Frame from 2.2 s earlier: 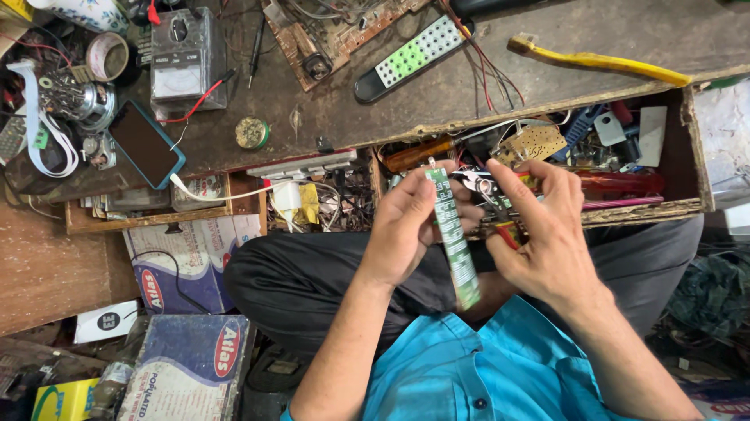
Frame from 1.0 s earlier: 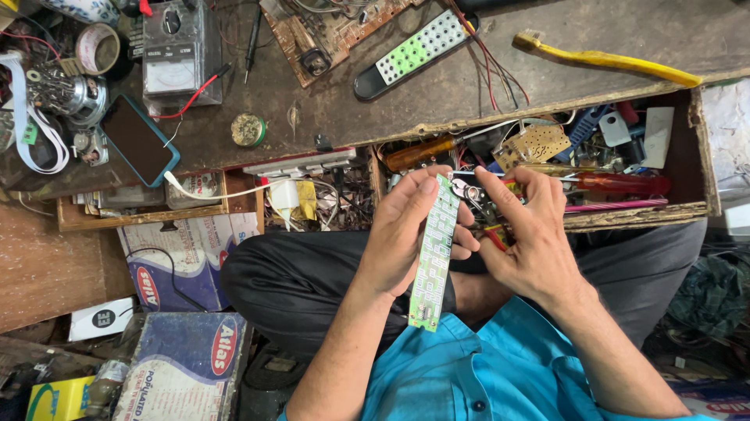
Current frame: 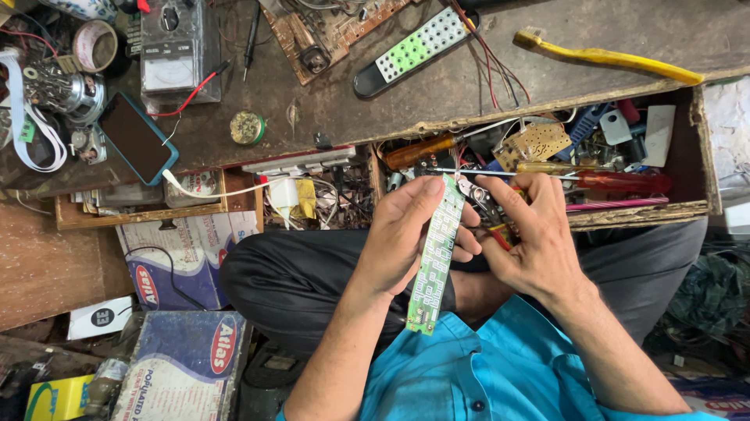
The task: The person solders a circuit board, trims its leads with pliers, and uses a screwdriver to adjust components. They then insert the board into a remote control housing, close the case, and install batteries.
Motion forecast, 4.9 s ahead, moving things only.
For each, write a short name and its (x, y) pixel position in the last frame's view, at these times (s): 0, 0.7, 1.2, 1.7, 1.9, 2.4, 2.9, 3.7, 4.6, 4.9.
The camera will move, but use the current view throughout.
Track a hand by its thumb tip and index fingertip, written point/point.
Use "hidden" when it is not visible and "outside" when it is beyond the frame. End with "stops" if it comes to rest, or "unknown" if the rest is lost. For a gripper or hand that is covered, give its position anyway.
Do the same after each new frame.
green circuit board: (436, 255) (446, 249) (450, 244) (451, 240) (453, 236) (461, 238) (457, 233) (461, 159) (493, 183) (480, 163)
red and yellow cutting pliers: (484, 208) (499, 204) (504, 200) (505, 195) (509, 185) (526, 161) (641, 145) (600, 207) (575, 138) (589, 164)
left hand: (430, 183)/(460, 192) (446, 179)/(474, 193) (451, 170)/(476, 186) (452, 168)/(478, 184) (449, 165)/(479, 176) (454, 170)/(486, 175) (447, 171)/(481, 160) (445, 195)/(430, 151) (465, 227)/(496, 198) (456, 206)/(484, 181)
right hand: (491, 234)/(484, 177) (496, 226)/(497, 173) (502, 223)/(503, 172) (511, 219)/(506, 171) (523, 210)/(515, 154) (551, 200)/(543, 137) (607, 170)/(626, 124) (549, 217)/(553, 188) (530, 171)/(540, 146) (554, 181)/(573, 141)

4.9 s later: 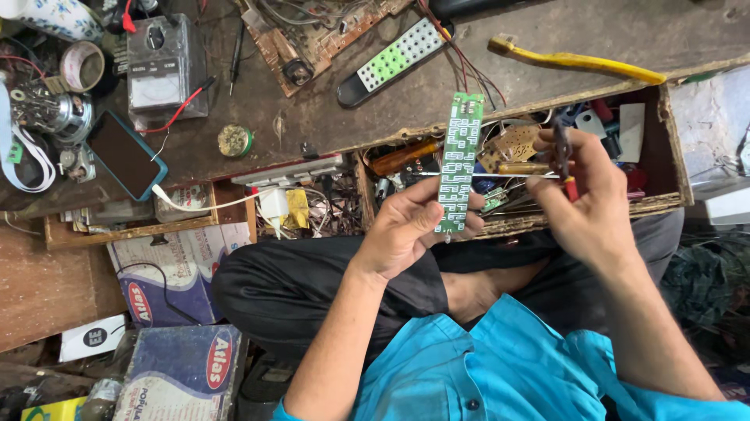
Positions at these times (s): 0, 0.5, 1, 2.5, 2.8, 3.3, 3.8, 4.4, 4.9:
green circuit board: (459, 164) (446, 141) (453, 150) (461, 160) (462, 158) (465, 160) (459, 155) stops
red and yellow cutting pliers: (564, 160) (512, 210) (504, 212) stops
left hand: (438, 206)/(464, 181) (436, 185)/(458, 155) (442, 181)/(463, 161) (447, 181)/(470, 167) (449, 181)/(471, 166) (452, 183)/(473, 169) (454, 188)/(469, 168) (451, 182)/(468, 167) (453, 176)/(469, 162)
right hand: (532, 179)/(547, 139) (516, 230)/(508, 180) (508, 230)/(499, 183) (509, 226)/(497, 190) (505, 231)/(496, 192) stops

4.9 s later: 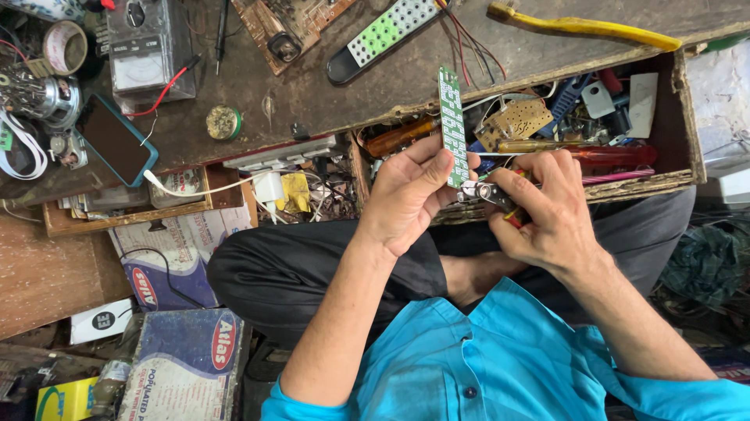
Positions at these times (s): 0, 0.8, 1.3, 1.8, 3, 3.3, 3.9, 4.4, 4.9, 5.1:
green circuit board: (454, 127) (464, 101) (433, 84) (381, 153) (454, 221) (464, 203) (479, 192) (481, 214) (475, 212) (466, 212)
red and yellow cutting pliers: (500, 198) (517, 168) (615, 56) outside outside stops
left hand: (447, 155)/(464, 141) (460, 135)/(479, 120) (451, 132)/(461, 93) (442, 165)/(409, 127) (459, 189)/(446, 171) (456, 186)/(451, 140) (482, 193)/(476, 152) (486, 198)/(482, 158) (477, 191)/(477, 153) (471, 190)/(468, 152)
right hand: (499, 212)/(493, 177) (540, 174)/(525, 133) (613, 106)/(614, 47) (607, 10)/outside (492, 168)/(475, 161) (486, 172)/(484, 160) (498, 171)/(510, 149) (508, 161)/(515, 154) (504, 166)/(502, 148) (533, 147)/(537, 128)

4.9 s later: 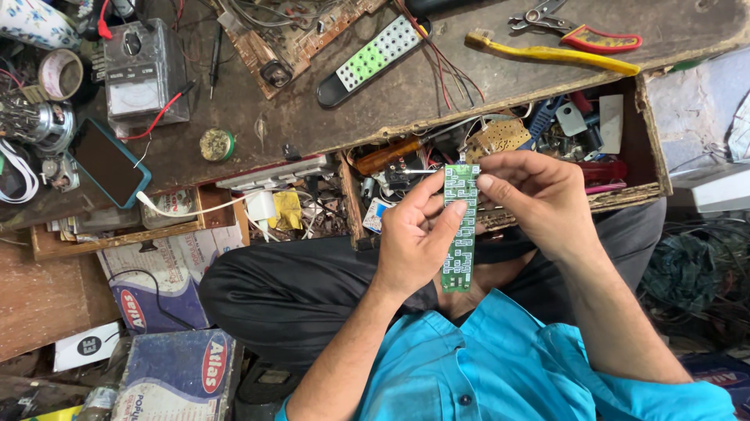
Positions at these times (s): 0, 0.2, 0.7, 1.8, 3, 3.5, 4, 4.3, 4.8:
green circuit board: (459, 227) (451, 227) (390, 186) (500, 136) stops
yellow-handled screwdriver: (506, 162) (506, 162) (506, 162) (606, 133) (546, 142) (547, 145) stops
left hand: (461, 207)/(459, 170) (454, 206)/(451, 169) (373, 143)/(409, 135) (479, 81)/(526, 110) (479, 90)/(510, 102) stops
right hand: (485, 182)/(482, 165) (511, 164)/(514, 146) (546, 151)/(541, 140) (552, 101)/(579, 89) (521, 88)/(541, 93) stops

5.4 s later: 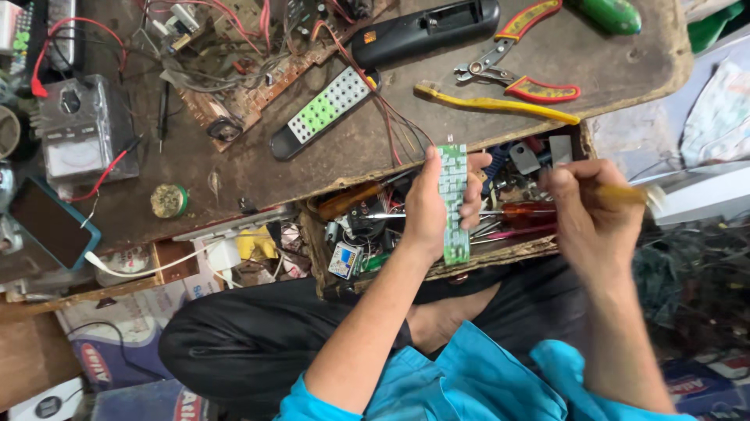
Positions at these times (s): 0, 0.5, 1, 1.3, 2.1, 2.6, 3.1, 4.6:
green circuit board: (454, 205) (381, 221) (458, 189) (501, 175) (444, 234) (410, 195) (428, 230) (423, 230)
yellow-handled screwdriver: (615, 194) (493, 211) stops
black remote back housing: (424, 33) (424, 33) (424, 33) (424, 33) (430, 198) (396, 200) (397, 219) (416, 214)
left hand: (429, 150)/(487, 162) (337, 194)/(401, 178) (443, 137)/(476, 136) (496, 116)/(496, 80) (415, 179)/(436, 150) (412, 239)/(366, 180) (379, 228)/(394, 185) (423, 259)/(405, 185)
right hand: (554, 171)/(555, 174) (425, 289)/(435, 232) (461, 250)/(465, 215) (484, 228)/(494, 184) (491, 190)/(456, 167) (411, 227)/(417, 194) (431, 215)/(439, 188) (428, 253)/(427, 213)

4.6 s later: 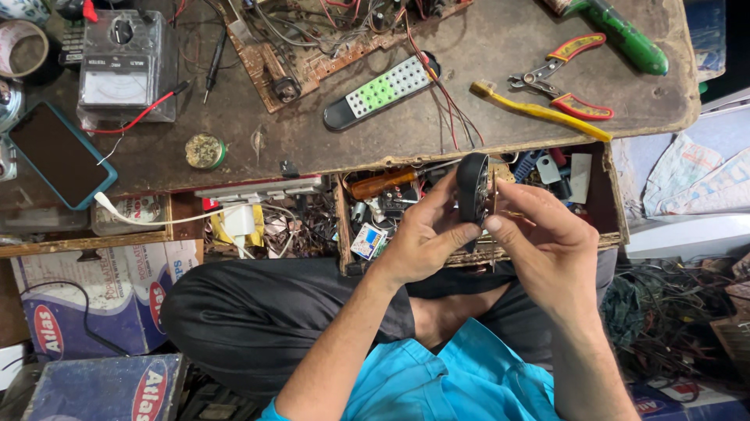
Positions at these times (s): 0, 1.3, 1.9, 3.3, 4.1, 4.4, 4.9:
green circuit board: (492, 201) (499, 222) (475, 207) (428, 114) (469, 116) stops
black remote back housing: (471, 193) (480, 204) (463, 202) (441, 121) (469, 120) stops
remote front cover with white and green keypad: (381, 91) (381, 91) (381, 91) (272, 245) (379, 187) (405, 184) (463, 179)
green-handled paintbrush: (612, 23) (612, 23) (612, 23) (612, 23) (669, 47) (628, 235) (565, 289)
left hand: (479, 232)/(470, 163) (484, 240)/(477, 175) (484, 223)/(444, 174) (236, 248)/(282, 234) (312, 188)/(390, 175) (341, 176)/(420, 169) (386, 160)/(465, 147)
right hand: (491, 224)/(500, 185) (481, 226)/(491, 196) (521, 216)/(480, 194) (477, 120)/(493, 100) (634, 155)/(652, 132) (606, 258)/(620, 230) (541, 281)/(515, 225)

